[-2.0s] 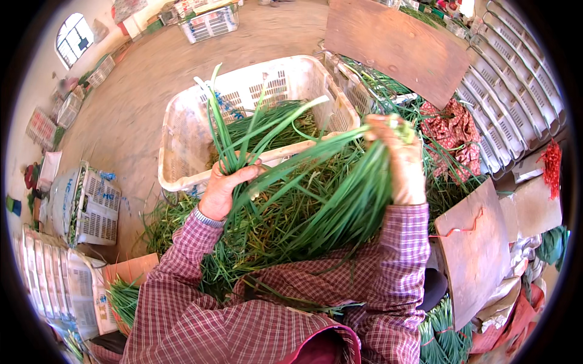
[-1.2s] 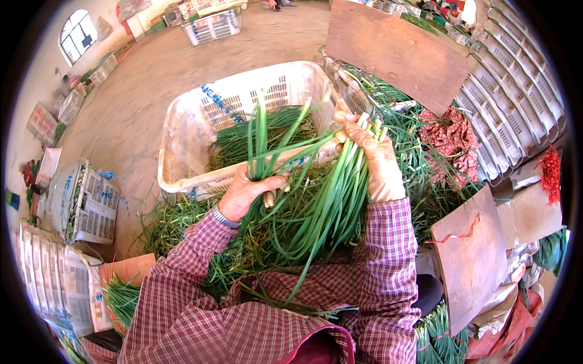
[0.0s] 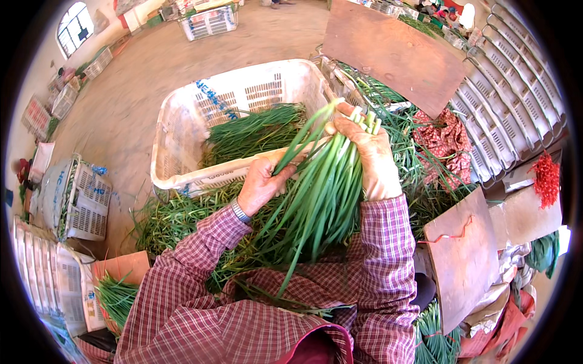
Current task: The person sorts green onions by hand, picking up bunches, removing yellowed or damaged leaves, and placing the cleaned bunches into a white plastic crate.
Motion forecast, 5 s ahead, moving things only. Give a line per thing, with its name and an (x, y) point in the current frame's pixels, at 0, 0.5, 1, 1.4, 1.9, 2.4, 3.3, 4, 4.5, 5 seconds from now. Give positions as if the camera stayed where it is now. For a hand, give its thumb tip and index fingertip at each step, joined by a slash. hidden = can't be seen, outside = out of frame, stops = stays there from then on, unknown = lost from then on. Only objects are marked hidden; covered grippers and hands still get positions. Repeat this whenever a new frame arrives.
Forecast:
bunch of green onions: (330, 177) (339, 182) (364, 172) (365, 168) (371, 171) (373, 171) (403, 267) (421, 277) (405, 262) (402, 245)
left hand: (293, 171)/(302, 157) (290, 174)/(297, 164) (277, 200)/(284, 188) (264, 187)/(272, 177) (373, 168)/(374, 154) (336, 184)/(336, 183) (250, 190)/(251, 189) (416, 266)/(429, 258) (305, 203)/(312, 192) (371, 201)/(374, 200)
right hand: (339, 124)/(339, 108) (346, 127)/(344, 117) (410, 112)/(401, 107) (404, 113)/(406, 104) (388, 116)/(396, 108) (405, 116)/(412, 109) (486, 292)/(495, 282) (473, 297)/(473, 291) (473, 296)/(483, 285) (489, 271)/(494, 257)

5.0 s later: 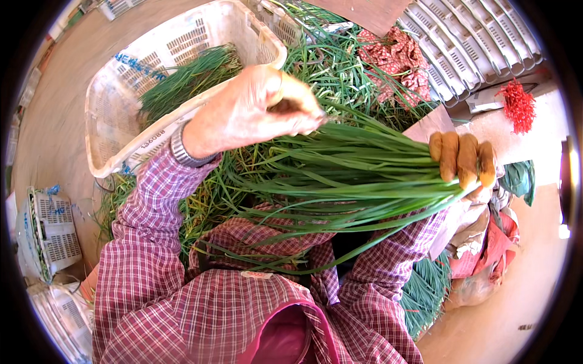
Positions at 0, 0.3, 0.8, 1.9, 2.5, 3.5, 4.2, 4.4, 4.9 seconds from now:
bunch of green onions: (364, 171) (367, 188) (366, 191) (360, 181) (359, 183) (282, 83) (172, 34) (174, 29) (170, 35)
left hand: (313, 122)/(317, 120) (268, 161)/(270, 159) (281, 163)/(285, 154) unknown
right hand: (480, 198)/(483, 181) (469, 226)/(484, 207) (470, 227)/(481, 211) (426, 184)/(419, 152) (406, 165)/(406, 139) outside (285, 111)/(282, 98) (320, 144)/(321, 138) (341, 92)/(344, 71)

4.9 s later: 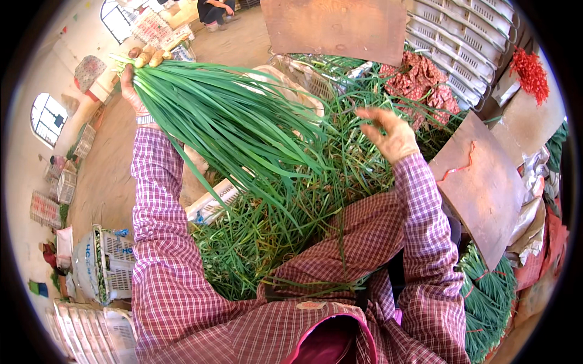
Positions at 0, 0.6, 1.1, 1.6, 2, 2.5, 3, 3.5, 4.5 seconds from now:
bunch of green onions: (219, 111) (229, 112) (235, 120) (246, 120) (248, 119) (249, 122) (245, 125) (346, 89) (538, 148)
left hand: (126, 68)/(134, 58) (139, 67)/(152, 61) (143, 76)/(155, 68) (153, 71)/(164, 67) (161, 69)/(172, 60) (208, 66)/(210, 53) (226, 61)/(224, 53) (472, 119)/(466, 105) (448, 180)/(441, 166)
right hand: (363, 130)/(361, 111) (349, 134)/(343, 116) (407, 119)/(405, 104) (319, 155)/(316, 149) (295, 148)/(299, 138) (353, 125)/(356, 117) (438, 131)/(439, 123) (332, 129)/(373, 61) (535, 164)/(549, 137)

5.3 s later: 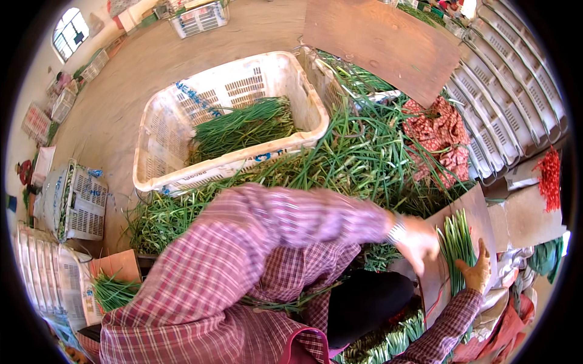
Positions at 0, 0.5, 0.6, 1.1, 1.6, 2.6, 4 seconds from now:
bunch of green onions: (458, 250) (463, 266) stops
bunch of green onions with yellowed leaves: (244, 123) (244, 123) (244, 123) (245, 119) (249, 123) (247, 132) (252, 137)
left hand: (414, 273)/(429, 255) (226, 114)/(228, 115) (234, 122)/(233, 122) (265, 119)/(256, 106) (263, 121)/(257, 112) (264, 135)/(258, 108) (263, 130)/(255, 111)
right hand: (460, 265)/(483, 238) (306, 120)/(305, 115) (301, 120)/(300, 120) (300, 126)/(300, 122) stops

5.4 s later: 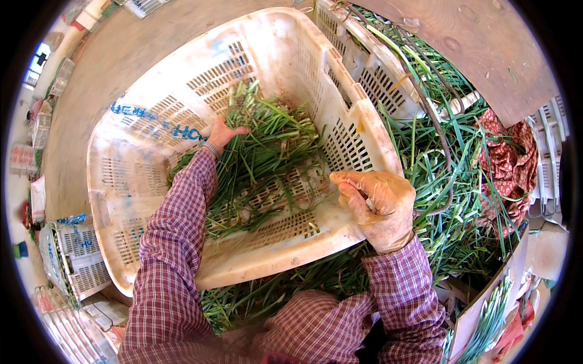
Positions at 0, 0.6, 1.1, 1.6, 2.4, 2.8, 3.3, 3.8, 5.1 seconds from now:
bunch of green onions with yellowed leaves: (239, 141) (185, 121) (49, 159) (309, 354) (290, 337) (202, 358) outside outside (245, 321)
left hand: (250, 130)/(235, 113) (164, 100)/(174, 93) unknown
right hand: (343, 189)/(347, 180) (341, 179)/(343, 168) unknown

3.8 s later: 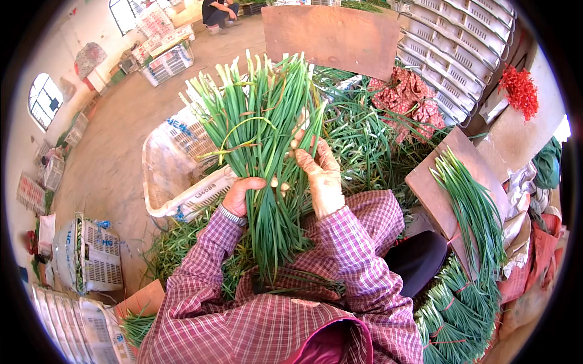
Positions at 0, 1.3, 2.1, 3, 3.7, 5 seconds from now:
bunch of green onions with yellowed leaves: (264, 155) (246, 171) (250, 170) (245, 178) (258, 182) (260, 183)
left hand: (260, 182)/(274, 171) (231, 207)/(244, 192) (241, 214)/(247, 191) (234, 218)/(238, 195) (245, 224)/(248, 193) (243, 225)/(248, 196)
right hand: (299, 152)/(303, 133) (374, 112)/(369, 114) (304, 154)/(311, 137) (382, 118)/(380, 111) (376, 107)/(381, 103) (336, 118)/(340, 113)

